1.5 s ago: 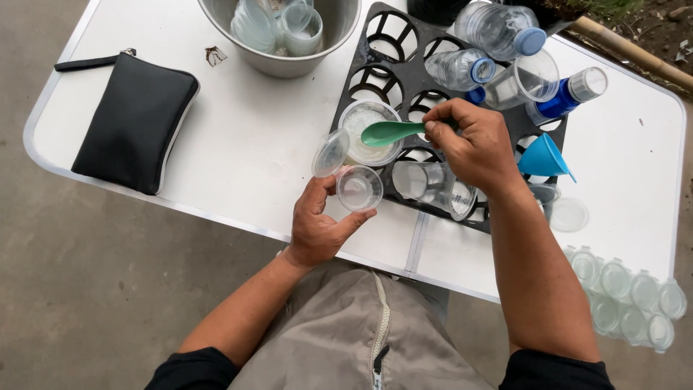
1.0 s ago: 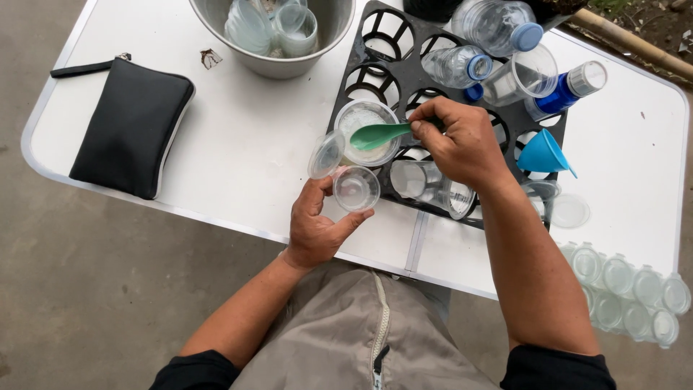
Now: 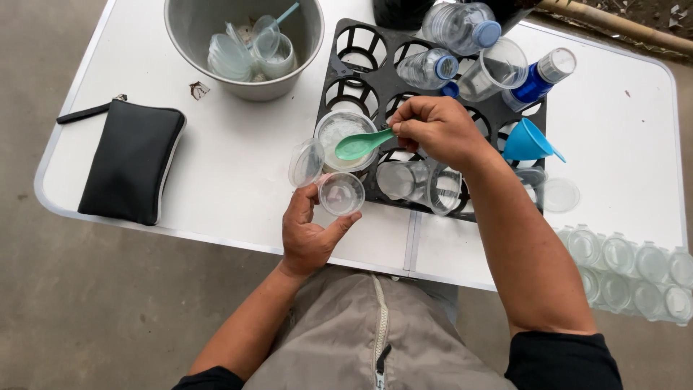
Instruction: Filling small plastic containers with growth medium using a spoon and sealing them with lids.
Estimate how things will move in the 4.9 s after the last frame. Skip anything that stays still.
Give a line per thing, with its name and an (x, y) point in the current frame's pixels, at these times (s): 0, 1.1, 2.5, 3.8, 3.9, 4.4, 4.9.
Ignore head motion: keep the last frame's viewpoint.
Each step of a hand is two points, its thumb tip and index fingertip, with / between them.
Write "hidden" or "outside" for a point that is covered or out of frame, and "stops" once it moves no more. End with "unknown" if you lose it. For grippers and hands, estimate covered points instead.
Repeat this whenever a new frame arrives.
green plastic spoon: (370, 142) (376, 188) (365, 140) (373, 146) (375, 149) (379, 139) (384, 154)
right hand: (398, 129)/(391, 132) (412, 184)/(402, 186) (395, 127)/(389, 129) (401, 133)/(395, 137) (404, 138)/(397, 139) (410, 128)/(401, 128) (413, 138)/(406, 138)

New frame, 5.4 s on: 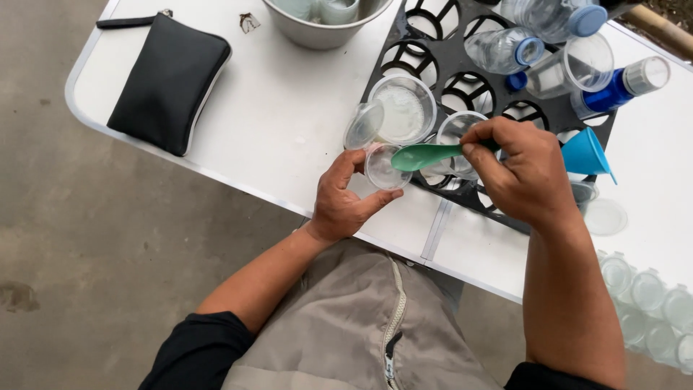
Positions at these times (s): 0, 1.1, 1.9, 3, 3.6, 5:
green plastic spoon: (433, 155) (435, 153) (420, 113) (429, 153) (432, 167) (439, 117)
right hand: (470, 146)/(466, 147) (475, 153)/(470, 149) (453, 100)/(445, 98) (463, 140)/(454, 138) (462, 174)/(457, 179) (474, 113)/(471, 113)

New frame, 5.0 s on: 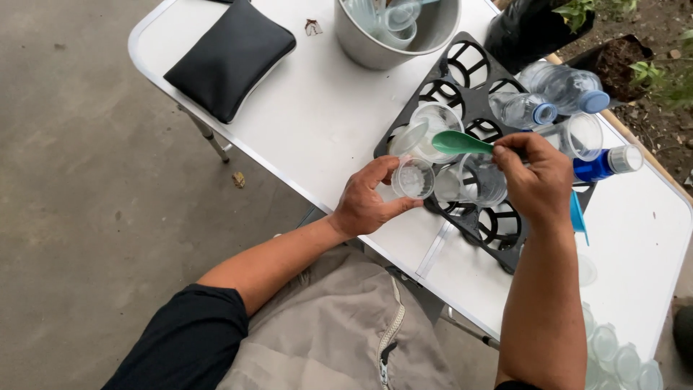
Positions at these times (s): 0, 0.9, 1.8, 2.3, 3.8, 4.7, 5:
green plastic spoon: (469, 144) (456, 138) (471, 166) (471, 215) (461, 264) stops
small clear plastic container with hinged lid: (412, 180) (414, 176) (420, 183) (427, 212) (444, 252) stops
left hand: (419, 205)/(408, 159) (421, 198)/(405, 163) (427, 207)/(412, 170) (435, 240)/(429, 199) (438, 269)/(456, 239) stops
right hand: (500, 147)/(497, 146) (486, 137)/(483, 133) (505, 165)/(500, 159) (491, 225)/(487, 232) (475, 276)/(471, 284) (467, 281)/(463, 289) (468, 279)/(468, 286)

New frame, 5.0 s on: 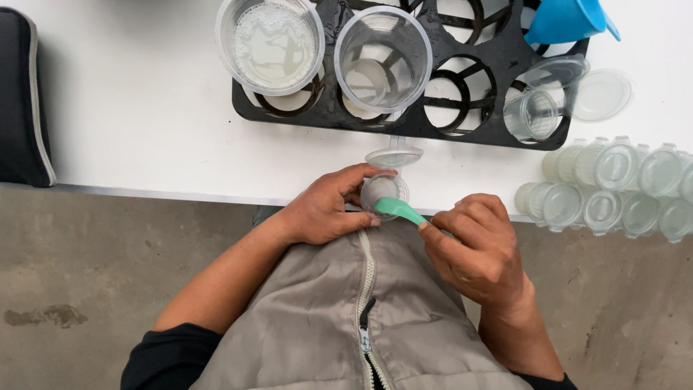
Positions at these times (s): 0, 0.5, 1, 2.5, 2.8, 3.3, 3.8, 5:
green plastic spoon: (405, 211) (405, 201) (396, 202) (407, 202) (416, 205) (423, 206) (426, 208) (425, 213)
right hand: (418, 223)/(420, 232) (419, 212)/(420, 226) (409, 213)/(413, 226) (423, 213)/(425, 226) (439, 224)/(438, 233) (453, 214)/(450, 221) (449, 219)/(453, 224) (442, 231)/(451, 235)

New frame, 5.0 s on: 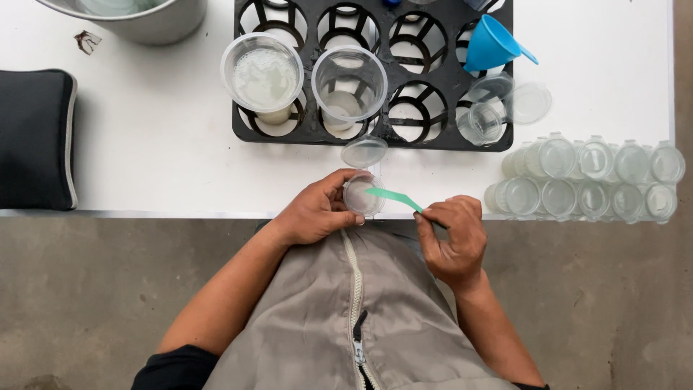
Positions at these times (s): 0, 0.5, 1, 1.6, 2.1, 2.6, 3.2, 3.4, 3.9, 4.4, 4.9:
green plastic spoon: (397, 197) (406, 192) (457, 155) (431, 84) (390, 70) (379, 73) stops
left hand: (362, 220)/(369, 175) (361, 222)/(368, 175) (360, 221)/(362, 173) (356, 228)/(363, 181) (356, 225)/(362, 178) (359, 223)/(364, 177) (362, 220)/(366, 173) (362, 222)/(367, 176) (368, 221)/(373, 175) (366, 218)/(370, 171) (358, 183)/(365, 175)
right hand: (416, 214)/(423, 215) (425, 204)/(432, 206) (466, 172)/(473, 171) (442, 108)/(451, 110) (404, 91)/(405, 92) (394, 104)/(395, 87) (382, 163)/(379, 131) (378, 182)/(378, 150) (375, 193)/(384, 183) (382, 192)/(384, 179) (382, 185)/(385, 176)

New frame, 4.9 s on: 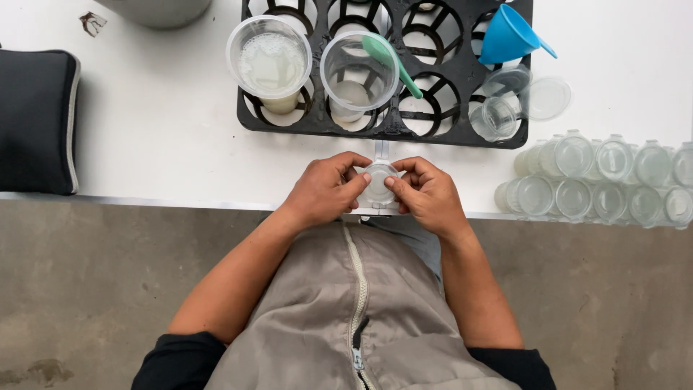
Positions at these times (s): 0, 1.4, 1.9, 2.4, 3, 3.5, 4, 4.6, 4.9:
left hand: (364, 176)/(370, 168) (376, 161)/(373, 167) (368, 168)/(374, 164) (368, 176)/(376, 155) (373, 182)/(375, 157) (357, 169)/(376, 155) stops
right hand: (389, 180)/(391, 170) (390, 163)/(394, 173) (398, 176)/(393, 166) (396, 182)/(393, 159) (386, 186)/(393, 157) (372, 181)/(394, 156) (395, 162)/(393, 165) (372, 178)/(389, 163) (385, 186)/(385, 161)

